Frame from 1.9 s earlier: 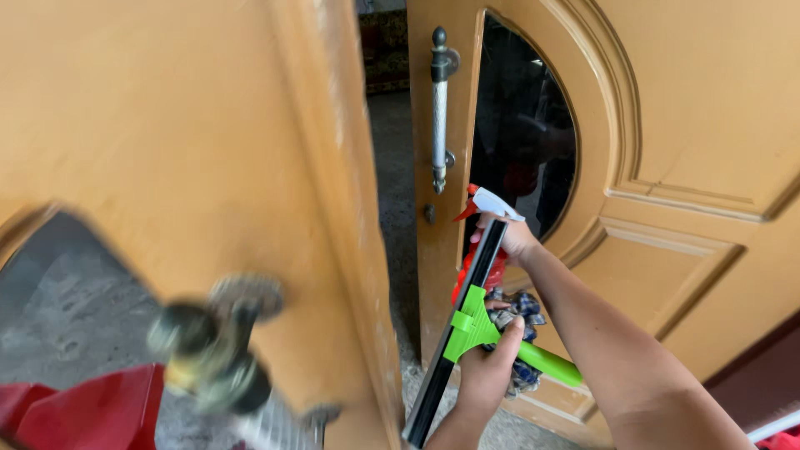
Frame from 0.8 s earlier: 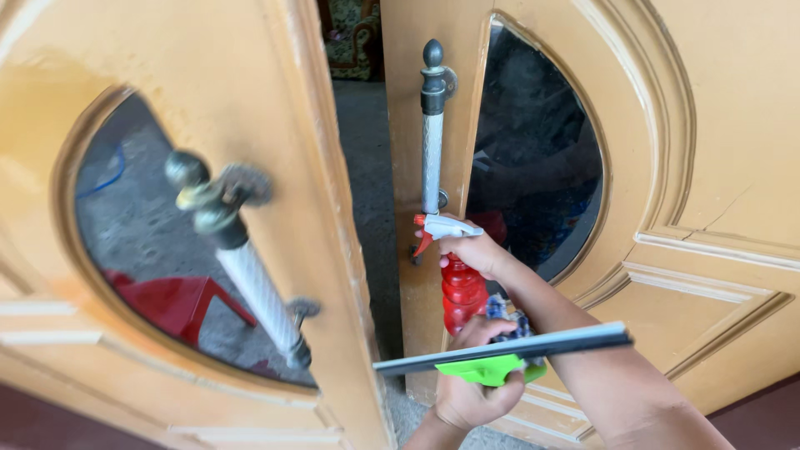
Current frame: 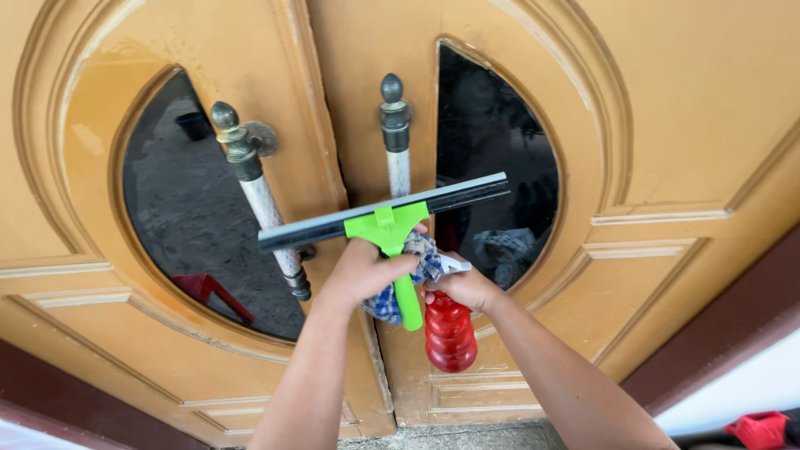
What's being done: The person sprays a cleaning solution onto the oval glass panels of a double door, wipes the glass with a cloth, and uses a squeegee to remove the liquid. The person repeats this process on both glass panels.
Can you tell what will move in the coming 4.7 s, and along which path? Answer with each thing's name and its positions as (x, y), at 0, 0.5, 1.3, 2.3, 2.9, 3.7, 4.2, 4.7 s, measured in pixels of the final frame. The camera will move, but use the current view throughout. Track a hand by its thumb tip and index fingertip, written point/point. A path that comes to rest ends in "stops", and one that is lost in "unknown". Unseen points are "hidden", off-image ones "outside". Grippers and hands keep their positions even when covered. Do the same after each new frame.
green squeegee: (388, 231) (387, 245) (394, 249) (393, 256) (388, 260) (393, 265) (400, 259) (408, 259)
blue and white checked cloth: (406, 275) (412, 296) (418, 297) (412, 311) (404, 315) (411, 319) (412, 314) (416, 323)
red spray bottle: (449, 319) (506, 353) (529, 397) outside outside outside (500, 449) (396, 414)
wooden door leaf with half-oval glass: (562, 212) (569, 238) (578, 233) stops
left hand: (413, 261)/(419, 228) (410, 280)/(424, 258) (420, 283)/(431, 262) (409, 295)/(427, 280) (405, 299)/(422, 281) (410, 305)/(427, 288) (416, 300)/(425, 287) (432, 293)/(436, 290)
right hand: (427, 283)/(417, 274) (526, 320)/(518, 283) (550, 363)/(540, 334) (551, 439)/(539, 419) outside/(509, 445) (559, 424)/(554, 382) (512, 411)/(501, 395) (382, 364)/(389, 352)

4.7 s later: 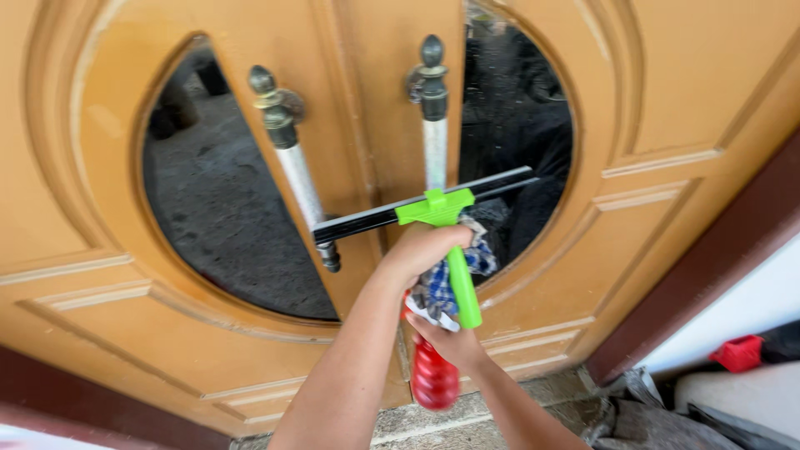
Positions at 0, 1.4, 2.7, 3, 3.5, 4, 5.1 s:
green squeegee: (438, 210) (444, 216) (416, 221) (417, 224) (414, 231) (416, 234) (424, 233)
blue and white checked cloth: (452, 269) (456, 265) (482, 57) (475, 189) (459, 261) (467, 308) (559, 84)
red spray bottle: (432, 363) (379, 264) stops
left hand: (466, 238)/(466, 237) (465, 243)/(469, 238) (451, 232)/(443, 228) (452, 233)/(444, 229) (448, 239)/(442, 232) (450, 241)/(443, 235) (459, 245)/(456, 236)
right hand: (413, 319)/(417, 308) (474, 255)/(448, 257) (482, 104)/(478, 59) (470, 220)/(467, 190) (456, 287)/(455, 258) (469, 316)/(456, 300) (556, 95)/(587, 62)

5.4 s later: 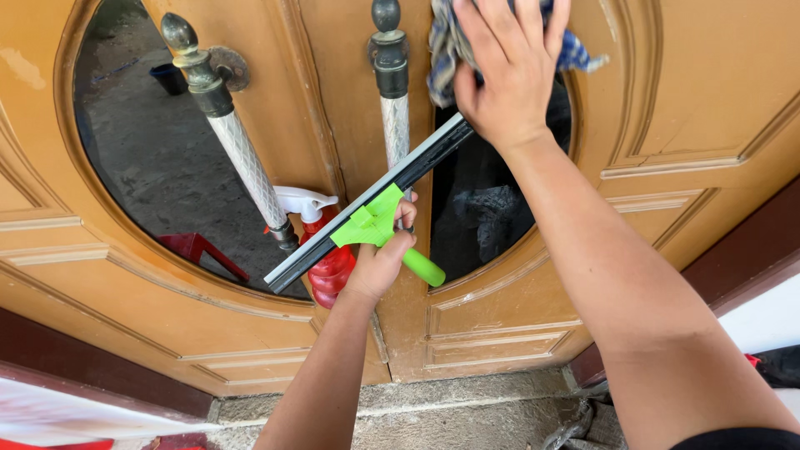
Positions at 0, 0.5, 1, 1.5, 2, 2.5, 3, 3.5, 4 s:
blue and white checked cloth: (494, 44) (483, 230) (448, 274) (471, 181) (496, 41) (521, 203) (462, 265) (456, 226) (486, 7)
right hand: (473, 61)/(462, 7) (474, 246)/(483, 220) (444, 296)/(446, 265) (436, 200)/(433, 160) (463, 71)/(464, 7) (505, 211)/(539, 180) (449, 267)/(490, 260) (437, 225)/(476, 214) (448, 53)/outside

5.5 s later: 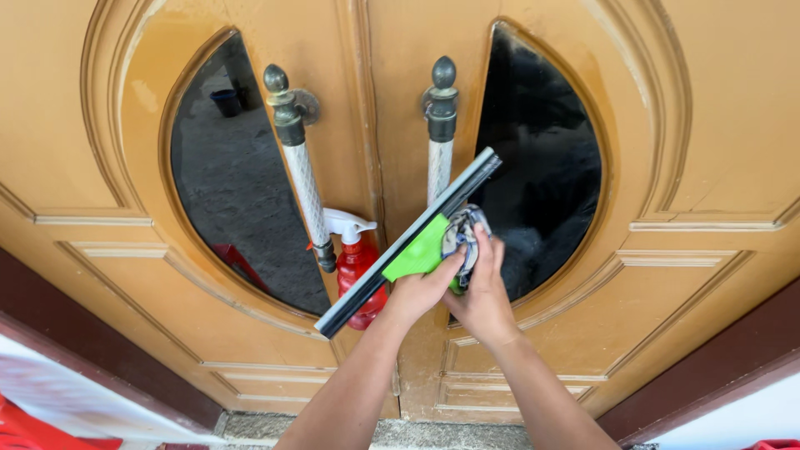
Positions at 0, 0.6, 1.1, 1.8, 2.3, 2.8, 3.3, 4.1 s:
green squeegee: (419, 250) (484, 245) (527, 179) (483, 172) (484, 159) (485, 159) (494, 165) (510, 190)
blue and white checked cloth: (462, 240) (452, 258) (436, 275) (438, 280) stops
left hand: (463, 252)/(458, 234) (470, 270)/(452, 225) (450, 273)/(440, 223) (454, 275)/(443, 227) stops
right hand: (439, 288)/(482, 224) (497, 289)/(486, 244) (557, 208)/(559, 186) (510, 194)/(509, 175) (507, 178)/(508, 161) (510, 177)/(507, 164) (517, 186)/(515, 172) (528, 214)/(528, 203)

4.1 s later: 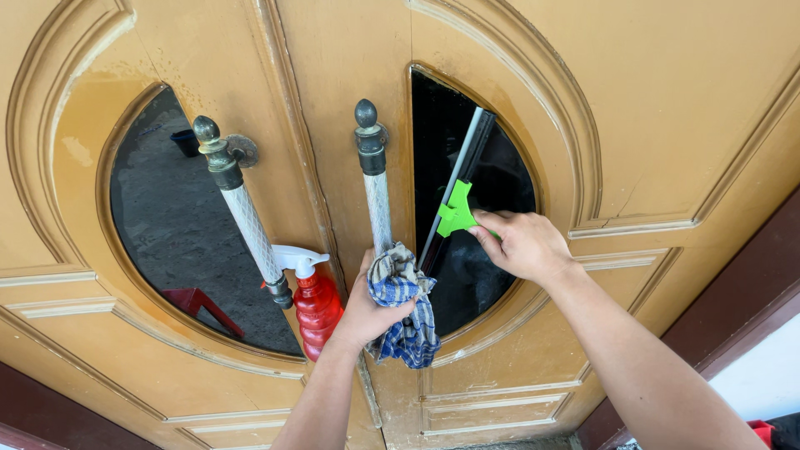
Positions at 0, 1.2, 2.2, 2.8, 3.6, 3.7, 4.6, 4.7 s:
green squeegee: (456, 211) (495, 256) (503, 318) (462, 236) (446, 305) (443, 307) (440, 318) (443, 316)
blue and white checked cloth: (402, 304) (404, 305) (414, 296) (406, 299) (393, 309) (390, 314) (402, 310) (401, 310)
left hand: (415, 300)/(397, 251) (418, 301)/(398, 260) (409, 270)/(407, 262) (409, 275)/(404, 263) (402, 292)/(405, 277) (400, 293)/(403, 277) (411, 292)/(411, 278) (411, 291)/(410, 277)
right hand: (475, 232)/(474, 221) (511, 277)/(507, 260) (523, 331)/(517, 321) (480, 259)/(482, 245) (474, 322)/(460, 309) (471, 324)/(458, 312) (458, 336)/(447, 320) (463, 334)/(450, 317)

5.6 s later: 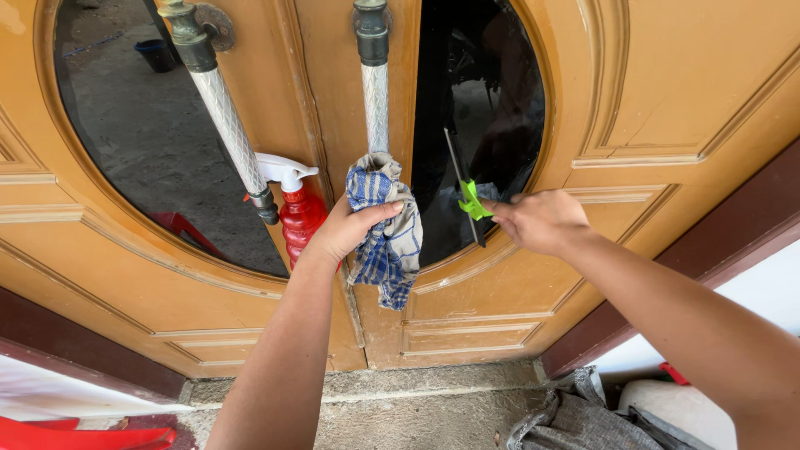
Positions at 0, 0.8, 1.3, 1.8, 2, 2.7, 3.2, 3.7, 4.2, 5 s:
green squeegee: (471, 201) (526, 125) (530, 168) (407, 262) (402, 237) (428, 161) (485, 99) (472, 174) (263, 273) (217, 285)
blue and white checked cloth: (382, 229) (388, 235) (391, 222) (378, 205) (380, 211) (384, 223) (382, 222) (361, 268) (298, 320) (243, 317)
red spray bottle: (302, 220) (302, 220) (302, 220) (302, 220) (302, 220) (302, 220) (302, 220) (302, 220) (302, 220) (287, 236)
left hand: (398, 206)/(396, 191) (402, 210)/(399, 191) (394, 187)/(396, 180) (376, 175)/(394, 173) (377, 180)/(389, 176) (389, 188)/(395, 184) (392, 187)/(395, 185) (374, 265)/(357, 238) (310, 289)/(301, 270) (258, 301)/(251, 293)
right hand: (501, 222)/(482, 203) (561, 148)/(546, 128) (584, 197)/(572, 190) (440, 273)/(426, 262) (438, 254)/(421, 240) (459, 185)/(450, 163) (516, 131)/(510, 108) (483, 214)/(473, 199) (319, 318)/(296, 305) (276, 190)/(293, 185)

